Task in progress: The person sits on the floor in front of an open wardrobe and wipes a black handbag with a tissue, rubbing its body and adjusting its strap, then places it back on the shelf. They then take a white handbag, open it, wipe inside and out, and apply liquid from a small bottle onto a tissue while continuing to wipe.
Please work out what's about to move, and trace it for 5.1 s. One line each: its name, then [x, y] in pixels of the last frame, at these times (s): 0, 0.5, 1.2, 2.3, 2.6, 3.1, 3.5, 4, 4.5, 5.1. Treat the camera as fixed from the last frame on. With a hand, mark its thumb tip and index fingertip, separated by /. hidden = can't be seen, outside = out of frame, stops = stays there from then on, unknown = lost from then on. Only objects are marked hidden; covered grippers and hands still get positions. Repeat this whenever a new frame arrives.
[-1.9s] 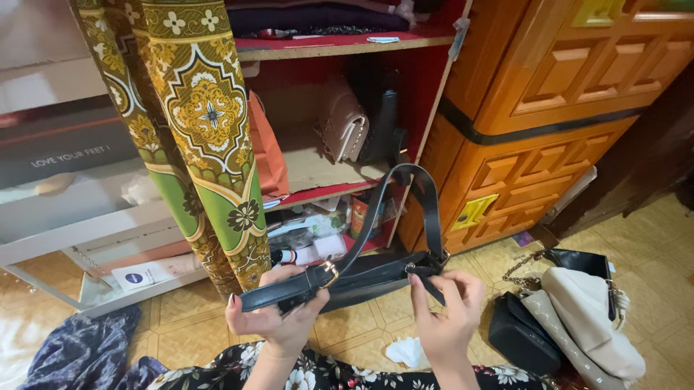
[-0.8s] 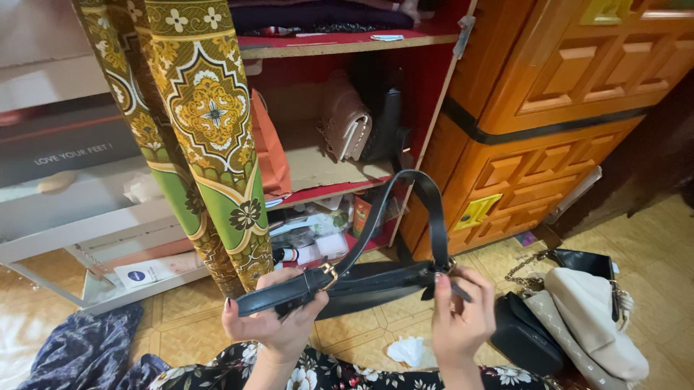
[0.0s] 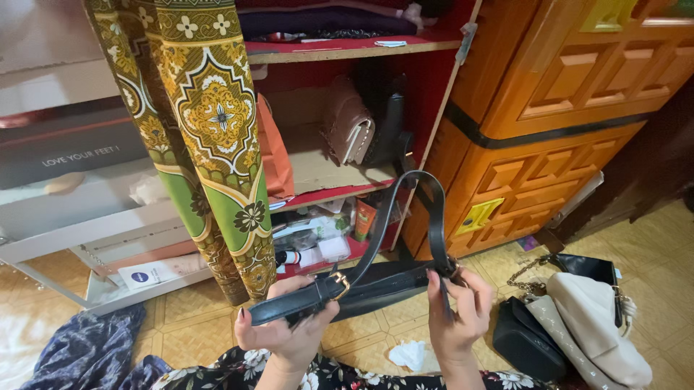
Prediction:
black leather shoulder handbag with gold buckles: [371, 290] [372, 292] [384, 305] [397, 278] [391, 289] [360, 268] [383, 294] [368, 296] [362, 315] [369, 331]
left hand: [334, 298]/[260, 309] [326, 296]/[256, 296] [318, 243]/[249, 229] [425, 315]/[378, 255] [408, 272]/[391, 248] [373, 260]/[376, 254] [360, 258]/[367, 253] [338, 268]/[349, 263] [322, 285]/[331, 296] [314, 291]/[324, 301]
right hand: [430, 275]/[442, 279] [427, 274]/[452, 277] [442, 299]/[445, 283] [417, 303]/[436, 297] [388, 322]/[419, 301] [356, 344]/[377, 286] [436, 304]/[448, 266] [429, 311]/[411, 279] [401, 316]/[404, 289] [416, 302]/[428, 284]

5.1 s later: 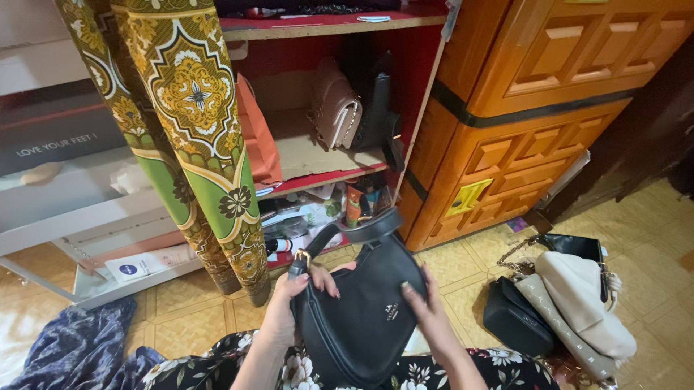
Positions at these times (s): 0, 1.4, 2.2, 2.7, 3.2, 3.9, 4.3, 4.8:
black leather shoulder handbag with gold buckles: [363, 314] [368, 286] [373, 287] [359, 298] [376, 299] [392, 271] [388, 253] [368, 215]
left hand: [306, 276]/[317, 286] [312, 275]/[315, 279] [331, 315]/[307, 285] [297, 294]/[285, 256] [313, 260]/[306, 224] [334, 256]/[315, 217] [374, 303]/[352, 258] [367, 278]/[333, 227]
right hand: [410, 286]/[423, 268] [384, 322]/[394, 285] [407, 293]/[404, 279] [422, 271]/[436, 233] [436, 293]/[430, 280] [425, 290]/[436, 279] [421, 279]/[434, 271] [396, 248]/[412, 239]

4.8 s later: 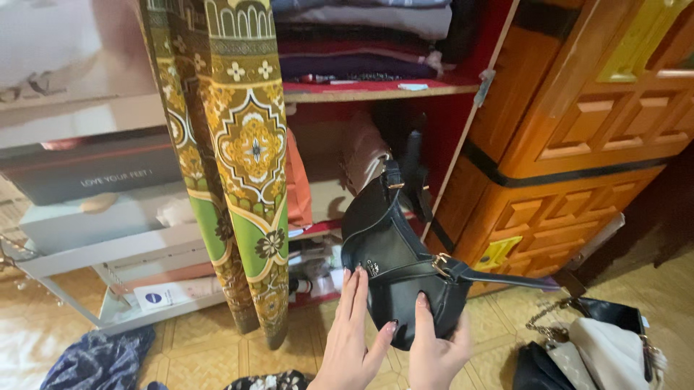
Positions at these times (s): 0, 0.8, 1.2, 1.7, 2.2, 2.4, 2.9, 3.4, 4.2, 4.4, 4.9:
black leather shoulder handbag with gold buckles: [396, 265] [359, 177] [358, 160] [358, 161] [348, 156] [346, 153] [346, 152] [80, 160] stops
left hand: [392, 328]/[361, 274] [353, 222]/[330, 190] [346, 194]/[330, 178] [341, 176]/[329, 169] [331, 164]/[322, 163] [332, 169]/[334, 170] [345, 181]/[336, 172] [339, 184]/[328, 166] [368, 271]/[369, 257] [372, 280]/[370, 263] [377, 305]/[376, 294]
right hand: [422, 299]/[437, 291] [367, 204]/[380, 196] [357, 184]/[372, 173] [351, 170]/[367, 162] [345, 169]/[359, 149] [344, 167]/[356, 148] [355, 190]/[362, 173] [359, 196]/[365, 179] [373, 275]/[373, 256] [382, 279]/[382, 264] [426, 262]/[438, 242]

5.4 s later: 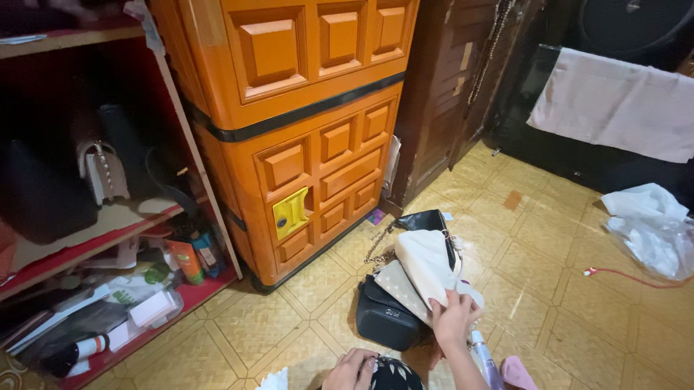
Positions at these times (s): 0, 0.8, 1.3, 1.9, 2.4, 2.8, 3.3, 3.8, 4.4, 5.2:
white pleated handbag: [432, 268] outside outside outside outside outside outside outside outside outside
left hand: [372, 362]/[375, 355] [357, 332]/[370, 331] [361, 354]/[367, 347] [365, 369]/[368, 360] [354, 384]/[363, 374] outside/[361, 384] outside/[356, 365] outside/[342, 365] outside/[329, 357] outside/[313, 369]
right hand: [432, 301]/[445, 288] [407, 377]/[408, 369] [452, 374]/[455, 361] [472, 358]/[470, 354] [452, 378]/[440, 358] outside outside outside/[420, 389] [429, 369]/[433, 372] outside

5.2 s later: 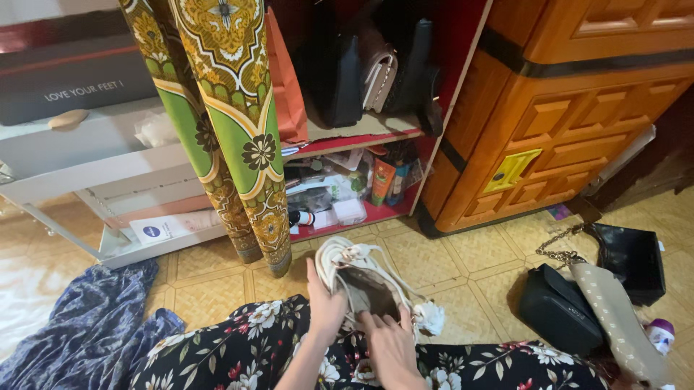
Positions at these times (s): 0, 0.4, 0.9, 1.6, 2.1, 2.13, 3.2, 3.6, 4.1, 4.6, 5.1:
white pleated handbag: [367, 290] [364, 298] [370, 315] [377, 324] [376, 328] stops
left hand: [341, 291]/[309, 260] [337, 295]/[312, 268] [345, 316]/[315, 275] [355, 334]/[346, 303] [344, 339]/[353, 304] [345, 341]/[354, 304] [345, 304]/[349, 294] [343, 303]/[348, 292] [342, 301]/[347, 289] [343, 312]/[362, 303] [351, 321]/[362, 303]
right hand: [372, 337]/[365, 316] [385, 335]/[374, 321] [400, 342]/[387, 331] [396, 361]/[394, 342] [388, 336]/[383, 306] [389, 338]/[383, 304] [362, 313]/[365, 309] [376, 312]/[379, 310] [397, 316]/[400, 307] [398, 323]/[399, 318] [398, 322]/[400, 317]

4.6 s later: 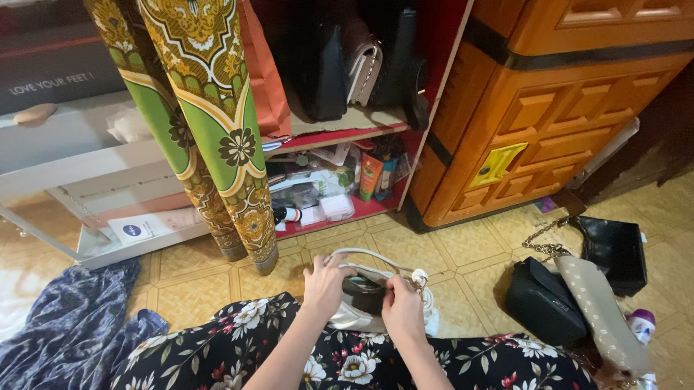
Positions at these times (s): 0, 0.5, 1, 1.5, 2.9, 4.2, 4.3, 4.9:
left hand: [335, 283]/[353, 274] [344, 292]/[354, 274] [378, 292]/[384, 280] [384, 289]/[382, 285] [378, 298]/[383, 259] [363, 284]/[375, 274] stops
right hand: [390, 291]/[390, 286] [390, 291]/[391, 286] [392, 293]/[395, 277] [411, 289]/[415, 272] [396, 288]/[401, 280] [392, 289]/[397, 286] [387, 292]/[398, 288] [394, 291]/[399, 286]

